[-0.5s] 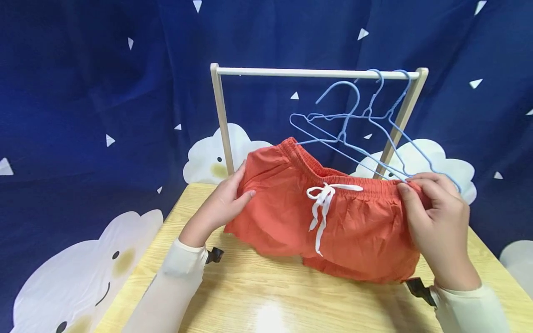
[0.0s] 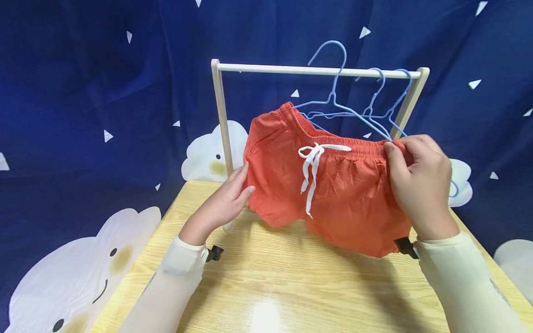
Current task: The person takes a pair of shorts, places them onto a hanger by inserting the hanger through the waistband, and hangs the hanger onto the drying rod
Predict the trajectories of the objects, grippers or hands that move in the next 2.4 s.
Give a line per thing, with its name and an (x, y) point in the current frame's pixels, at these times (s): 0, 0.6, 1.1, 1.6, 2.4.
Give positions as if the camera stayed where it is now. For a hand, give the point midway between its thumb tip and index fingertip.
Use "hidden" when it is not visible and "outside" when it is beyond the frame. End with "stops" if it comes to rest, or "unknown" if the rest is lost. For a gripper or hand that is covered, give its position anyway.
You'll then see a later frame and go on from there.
red shorts with white drawstring: (323, 183) (306, 166) (300, 177) (298, 182) (301, 182)
blue wire hanger: (332, 108) (312, 94) (301, 108) (297, 116) (300, 117)
right hand: (392, 145) (362, 125) (350, 137) (345, 146) (353, 170)

